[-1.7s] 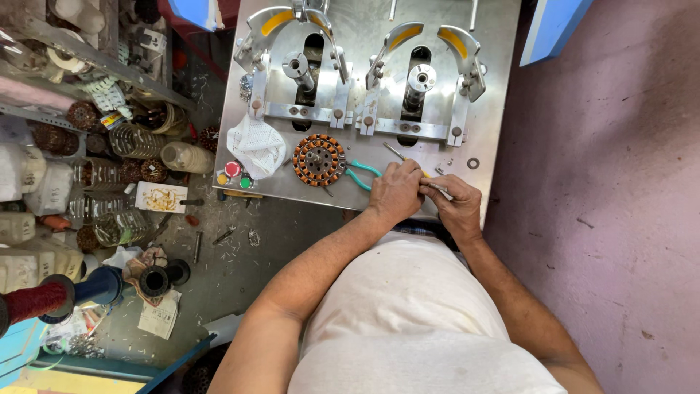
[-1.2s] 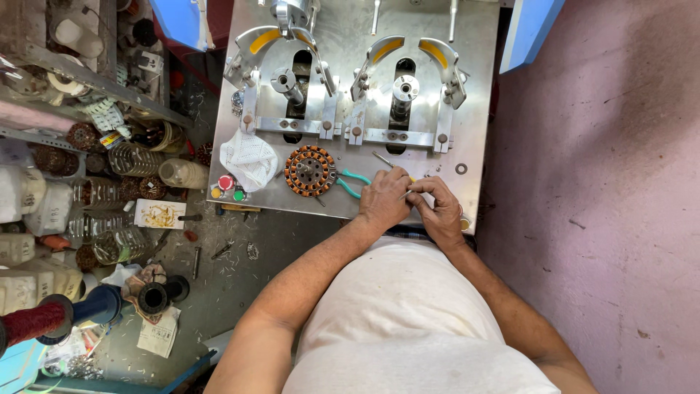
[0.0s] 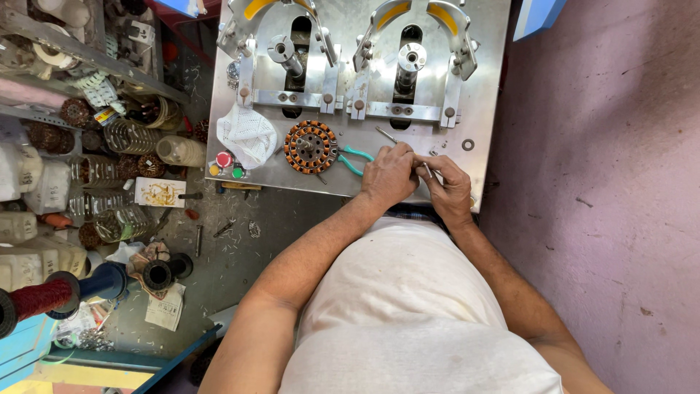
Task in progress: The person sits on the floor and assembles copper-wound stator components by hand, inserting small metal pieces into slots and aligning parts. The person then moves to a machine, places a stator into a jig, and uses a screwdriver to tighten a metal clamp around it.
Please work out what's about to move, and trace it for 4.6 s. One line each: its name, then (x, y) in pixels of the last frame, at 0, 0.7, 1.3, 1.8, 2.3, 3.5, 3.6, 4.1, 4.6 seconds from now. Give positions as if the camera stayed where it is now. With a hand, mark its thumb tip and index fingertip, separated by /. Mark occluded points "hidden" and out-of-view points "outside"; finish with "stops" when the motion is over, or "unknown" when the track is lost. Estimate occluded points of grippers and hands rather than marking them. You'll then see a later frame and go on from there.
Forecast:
metal hex key: (431, 173) (431, 167) (452, 165) (466, 163) (450, 157) (425, 192) (426, 194) hidden hidden
left hand: (414, 176)/(413, 166) (413, 175)/(412, 165) (415, 173)/(413, 172) (427, 170)/(424, 165) (402, 194)/(415, 165) (409, 193)/(404, 149) (407, 193)/(403, 151) (410, 188)/(402, 147) (412, 192)/(407, 147)
right hand: (417, 172)/(418, 163) (416, 171)/(418, 161) (452, 165)/(452, 157) (439, 171)/(440, 167) (447, 163)/(453, 156) (415, 189)/(414, 180) (413, 190)/(412, 181) (410, 188)/(410, 180) (426, 170)/(416, 163)

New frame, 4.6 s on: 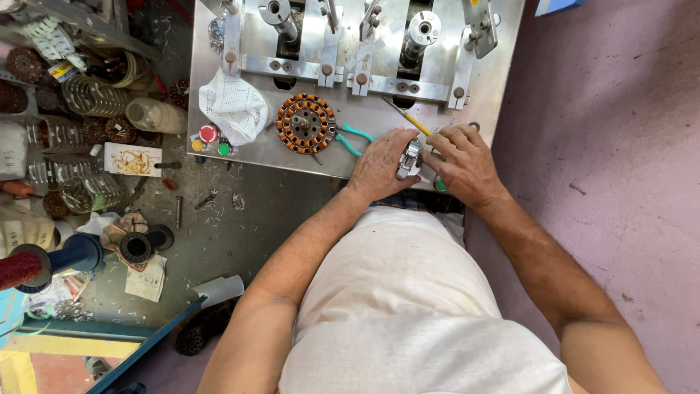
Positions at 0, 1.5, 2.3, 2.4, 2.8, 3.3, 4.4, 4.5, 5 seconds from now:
round steel winding die: (410, 159) (411, 159) (411, 159) (411, 159) (411, 159) (413, 159) (416, 157) (422, 158) (420, 185)
metal hex key: hidden (431, 164) (430, 162) (431, 163) (442, 161) (443, 154) (472, 118) stops
left hand: (418, 181)/(417, 133) (418, 181)/(417, 133) (418, 181)/(417, 133) (418, 181)/(417, 133) (418, 181)/(417, 133) (420, 180)/(416, 131) (430, 187)/(419, 123) (439, 194)/(419, 119) (394, 138)/(426, 148)
right hand: (436, 159)/(426, 152) (424, 169)/(425, 158) (425, 169)/(426, 157) (425, 168)/(426, 158) (425, 168)/(426, 155) (443, 157)/(446, 145) (447, 163)/(458, 127) (428, 187)/(454, 133) (423, 207)/(419, 154)

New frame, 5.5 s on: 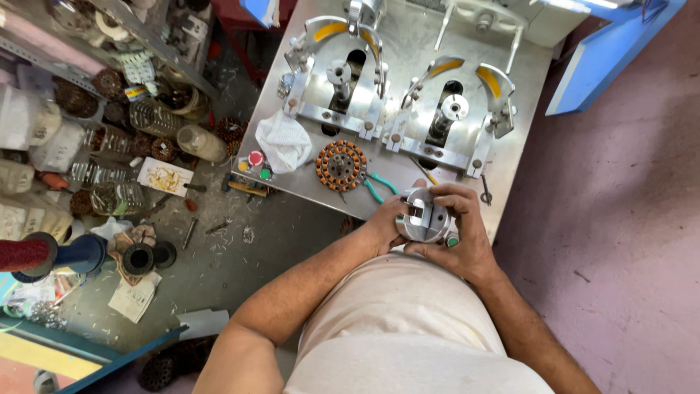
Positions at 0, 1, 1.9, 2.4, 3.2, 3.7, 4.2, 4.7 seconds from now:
round steel winding die: (423, 216) outside outside outside outside hidden hidden hidden
round steel winding die: hidden outside outside outside outside (393, 57) (431, 128) (449, 153)
left hand: (417, 205)/(430, 198) (374, 72)/(390, 91) (366, 75)/(376, 92) (352, 73)/(363, 87) outside (372, 65)/(387, 54) (403, 115)/(431, 116) (419, 127)/(451, 141)
right hand: (409, 251)/(436, 197) outside outside outside outside (387, 101)/(423, 74) (414, 170)/(455, 152) (433, 193)/(464, 178)

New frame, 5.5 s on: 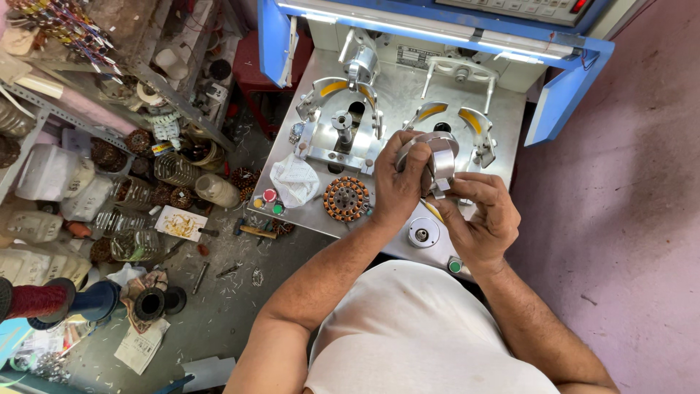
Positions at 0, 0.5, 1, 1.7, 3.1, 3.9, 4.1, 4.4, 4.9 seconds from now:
round steel winding die: (432, 162) (427, 157) (424, 155) (424, 155) (440, 177) (428, 230) (424, 226) (422, 223) (420, 222)
small steel bolt: hidden (391, 149) (387, 149) (389, 152) (407, 168) hidden hidden hidden hidden
left hand: (422, 146)/(428, 147) (400, 142)/(426, 143) (398, 136)/(423, 145) (399, 130)/(430, 143) (425, 149)/(438, 171) (410, 210)/(422, 232) (408, 221)/(413, 231) (410, 231)/(410, 231) (409, 230)/(407, 228)
right hand: (431, 198)/(458, 185) (417, 193)/(444, 185) (414, 191)/(441, 183) (416, 189)/(438, 172) (448, 205)/(460, 176) (419, 251)/(434, 209) (418, 246)/(431, 207) stops

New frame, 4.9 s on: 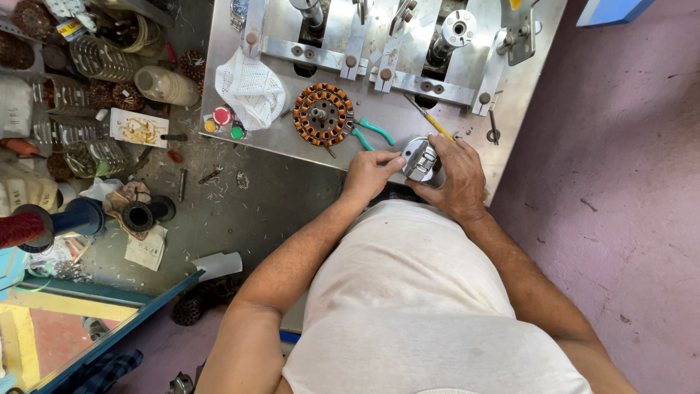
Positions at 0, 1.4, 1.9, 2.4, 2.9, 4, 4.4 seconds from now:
round steel winding die: (420, 159) (434, 155) (435, 159) (428, 158) stops
metal hex key: (492, 124) (492, 124) (492, 124) (492, 124) (492, 124) (468, 158) (457, 173)
left hand: (404, 160)/(401, 154) (432, 187)/(438, 182) (434, 191)/(447, 139) (427, 189)/(439, 143) stops
right hand: (410, 184)/(431, 136) (428, 218)/(429, 207) (455, 180)/(452, 175) (438, 167)/(438, 165) (469, 150)/(470, 148) (471, 160)/(475, 152) (452, 171)/(455, 161)

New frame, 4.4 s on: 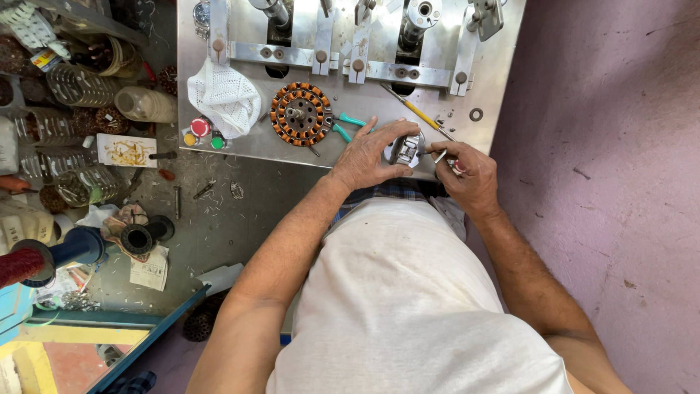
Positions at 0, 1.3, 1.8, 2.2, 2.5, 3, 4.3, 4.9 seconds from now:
metal hex key: (440, 156) (438, 158) (429, 162) (436, 159) (431, 163) (432, 159) (462, 156) (469, 133)
left hand: (410, 178)/(417, 130) (412, 180)/(418, 132) (411, 180)/(418, 132) (411, 181)/(418, 131) (410, 180)/(418, 131) (410, 180)/(418, 131) (411, 172)/(416, 128) (396, 153)/(424, 118)
right hand: (434, 155)/(436, 145) (419, 159)/(422, 151) (417, 161)/(426, 155) (418, 159)/(425, 151) (417, 160)/(426, 153) (418, 158)/(428, 157) (445, 150)/(448, 146) (454, 134)/(459, 127)

